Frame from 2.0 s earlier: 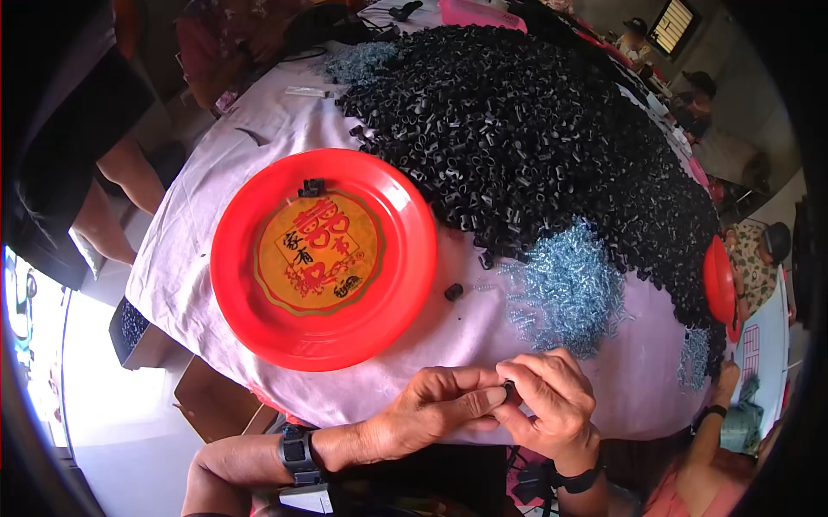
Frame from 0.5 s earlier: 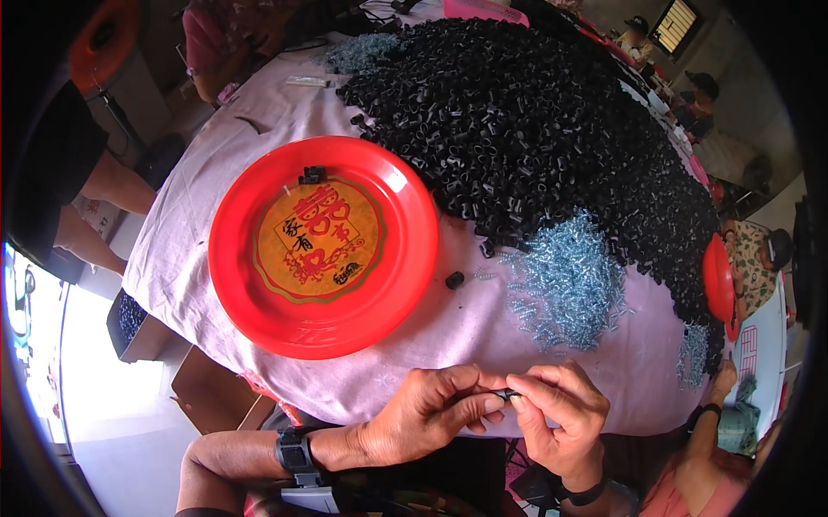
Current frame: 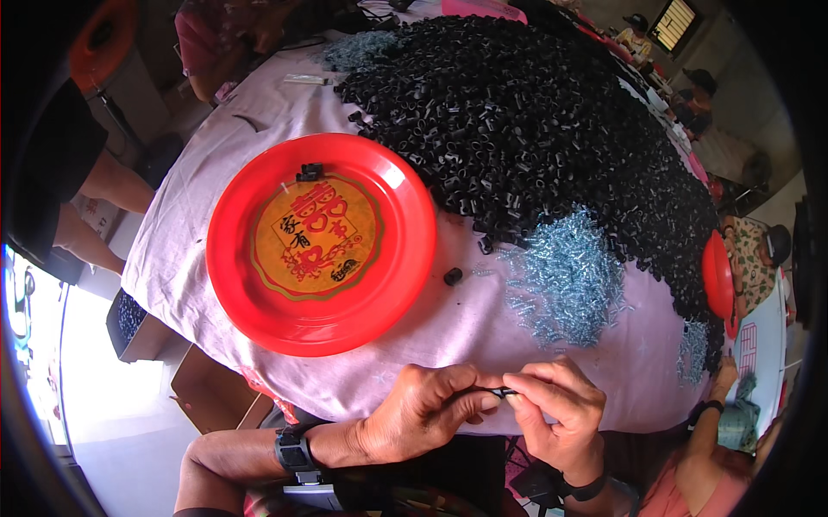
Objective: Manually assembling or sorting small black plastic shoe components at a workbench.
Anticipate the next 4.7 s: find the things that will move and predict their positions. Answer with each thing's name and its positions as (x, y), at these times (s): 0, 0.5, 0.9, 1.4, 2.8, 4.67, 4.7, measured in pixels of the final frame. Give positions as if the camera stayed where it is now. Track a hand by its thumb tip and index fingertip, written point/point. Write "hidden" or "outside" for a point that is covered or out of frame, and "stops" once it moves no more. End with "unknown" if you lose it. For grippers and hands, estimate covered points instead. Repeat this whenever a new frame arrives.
left hand: (495, 402)/(498, 384) (495, 399)/(504, 382) (495, 402)/(501, 383) (492, 407)/(494, 384) (506, 378)/(525, 384) (492, 395)/(514, 393) (492, 394)/(516, 391)
right hand: (514, 392)/(509, 373) (516, 393)/(513, 371) (517, 394)/(519, 379) (513, 398)/(513, 386) (499, 396)/(515, 352) (487, 403)/(498, 366) (488, 401)/(498, 365)

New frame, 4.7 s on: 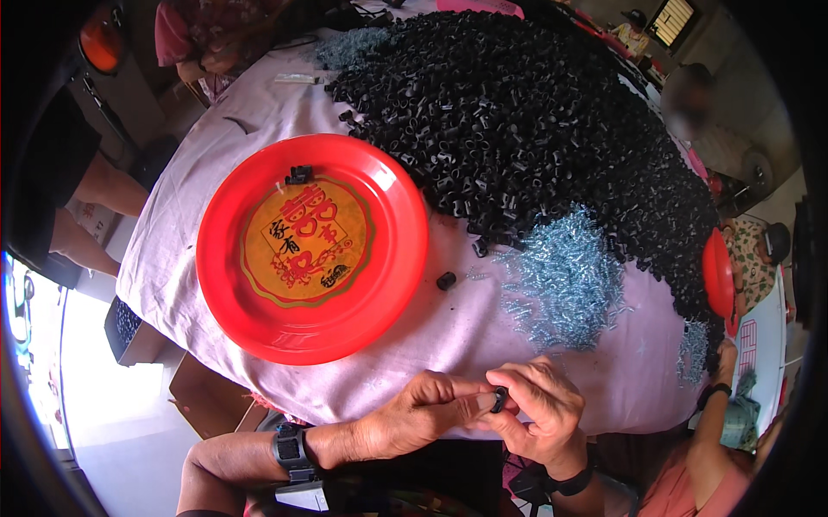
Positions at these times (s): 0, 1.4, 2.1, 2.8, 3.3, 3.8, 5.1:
small black plastic cord lock: (498, 399) (506, 399) (302, 176) stops
left hand: (486, 400)/(511, 397) (484, 392)/(509, 393) (360, 291)/(390, 274) (481, 351)/(475, 348) (483, 317)/(483, 329) (464, 302)/(468, 267) (464, 298)/(465, 273)
right hand: (482, 407)/(493, 372) (491, 402)/(503, 372) (498, 310)/(497, 289) (490, 356)/(491, 343) (485, 346)/(490, 307) (508, 324)/(506, 308) (528, 317)/(531, 306)

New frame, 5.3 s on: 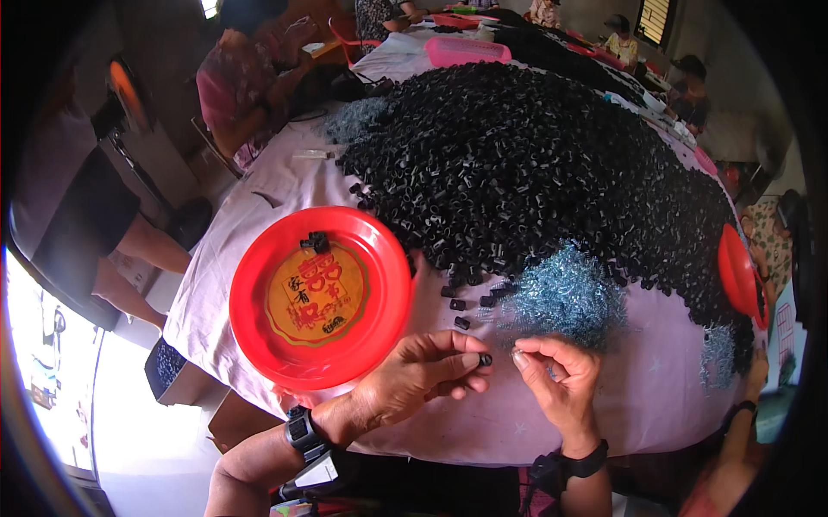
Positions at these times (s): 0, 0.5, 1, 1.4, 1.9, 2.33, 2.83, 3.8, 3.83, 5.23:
small black plastic cord lock: (484, 359) (481, 376) (480, 388) (472, 387) (460, 399) (462, 401) (464, 400) (467, 399) (469, 400) (477, 396)
tiny silver spring: (515, 350) (488, 376) hidden hidden hidden hidden hidden hidden hidden hidden
left hand: (472, 356)/(485, 351) (467, 376)/(489, 370) (464, 389)/(488, 383) (458, 395)/(482, 386) (449, 401)/(469, 398) (452, 406)/(475, 401) unknown
right hand: (516, 358)/(518, 345) (495, 380)/(489, 364) (501, 391)/(480, 370) (503, 393)/(492, 368) (477, 320)/(468, 304) (483, 287)/(476, 279) (487, 281)/(483, 270) (474, 407)/(472, 384) (474, 407)/(472, 385) (494, 404)/(493, 385)

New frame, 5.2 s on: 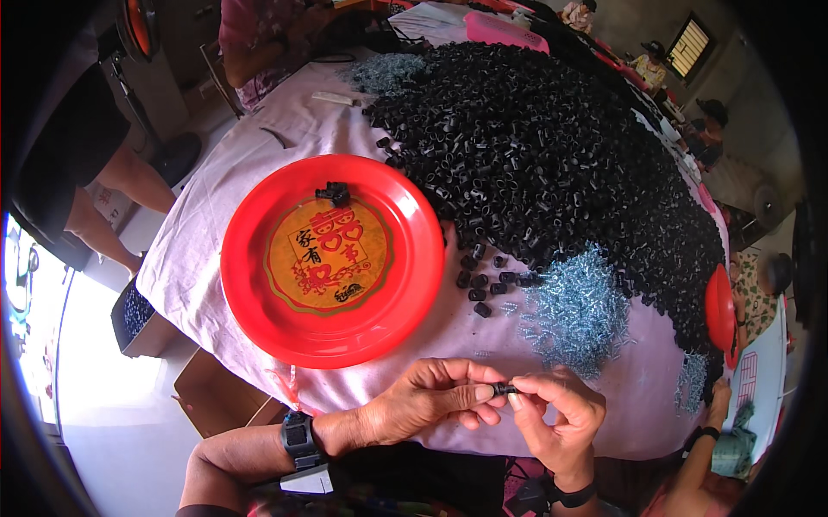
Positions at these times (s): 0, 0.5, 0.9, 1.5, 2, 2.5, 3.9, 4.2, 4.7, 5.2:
small black plastic cord lock: (499, 388) (497, 395) (496, 402) (500, 395) hidden hidden (506, 401) (520, 395) (404, 261) (406, 268)
left hand: (483, 391)/(504, 383) (485, 399)/(501, 384) (488, 410)/(502, 398) (496, 403)/(498, 392) (507, 397)/(512, 391) (509, 393)/(525, 389) (498, 399)/(515, 406) (482, 385)/(503, 386) (481, 421)/(494, 416) (480, 410)/(491, 391)
right hand: (514, 397)/(519, 379) (513, 399)/(515, 385) (512, 405)/(511, 392) (512, 404)/(512, 384) (507, 405)/(516, 375) (501, 408)/(518, 369) (495, 407)/(501, 378) (502, 395)/(519, 368) (405, 309)/(405, 243) (464, 250)/(454, 233)

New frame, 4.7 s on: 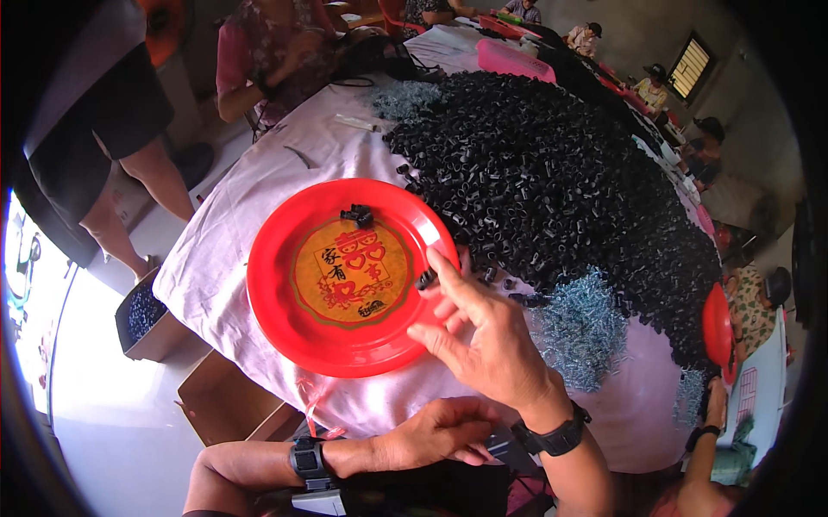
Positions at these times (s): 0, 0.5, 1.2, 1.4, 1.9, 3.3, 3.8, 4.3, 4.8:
small black plastic cord lock: (426, 279) (428, 286) (431, 296) (358, 286) stops
small black plastic cord lock: hidden hidden hidden (505, 330) (505, 330) hidden (505, 346) (526, 378) (516, 373)
left hand: (490, 430)/(502, 426) (490, 419)/(499, 402) (492, 433)/(499, 428) (493, 427)/(499, 421) (477, 406)/(482, 406) (476, 350)/(490, 327) (500, 356)/(501, 343) (505, 374)/(512, 379) (499, 386)/(513, 384)
right hand: (427, 323)/(429, 263) (481, 270)/(472, 255) (480, 307)/(479, 282) (522, 312)/(521, 303) (523, 352)/(524, 341) (520, 377)/(522, 366) (524, 376)/(527, 364) (520, 384)/(526, 373) (521, 391)/(508, 372)

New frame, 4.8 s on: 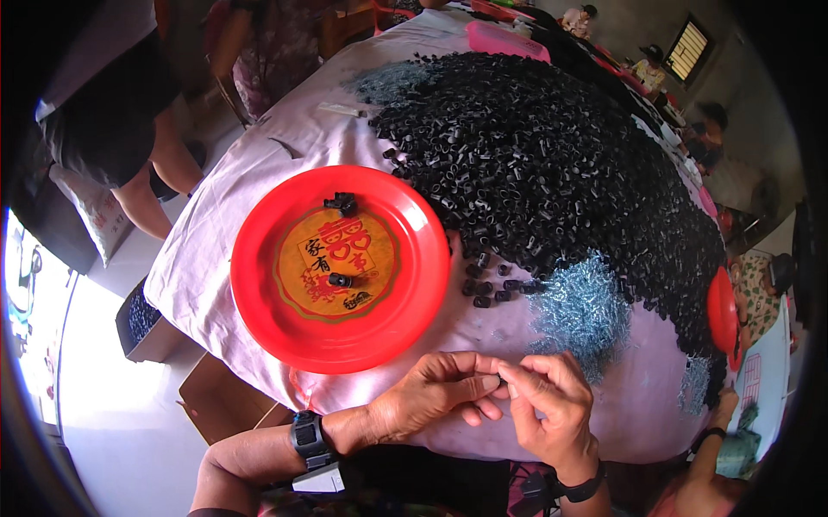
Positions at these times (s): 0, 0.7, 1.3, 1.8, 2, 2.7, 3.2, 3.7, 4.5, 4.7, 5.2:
small black plastic cord lock: (506, 371) (485, 365) (487, 364) (493, 371) (496, 375) (495, 381) (496, 384) (492, 384) (520, 392) (522, 393) (514, 392)
small black plastic plunger: hidden (513, 286) (509, 293) (511, 373) (511, 379) (511, 385) (509, 391) hidden hidden hidden hidden
left hand: (494, 381)/(509, 377) (487, 372)/(504, 371) (488, 368)/(503, 368) (492, 377)/(506, 375) (495, 383)/(508, 380) (496, 393)/(506, 382) (497, 399)/(503, 390) (497, 396)/(496, 386) (505, 395)/(507, 396) (505, 396)/(515, 392) (494, 389)/(512, 391)
right hand: (517, 385)/(502, 366) (526, 273)/(520, 260) (520, 302)/(520, 290) (520, 379)/(513, 356) (519, 382)/(515, 364) (520, 390)/(518, 373) (517, 397)/(515, 382) (515, 389)/(512, 376) (504, 407)/(518, 366) (496, 408)/(512, 361) (496, 401)/(510, 365)

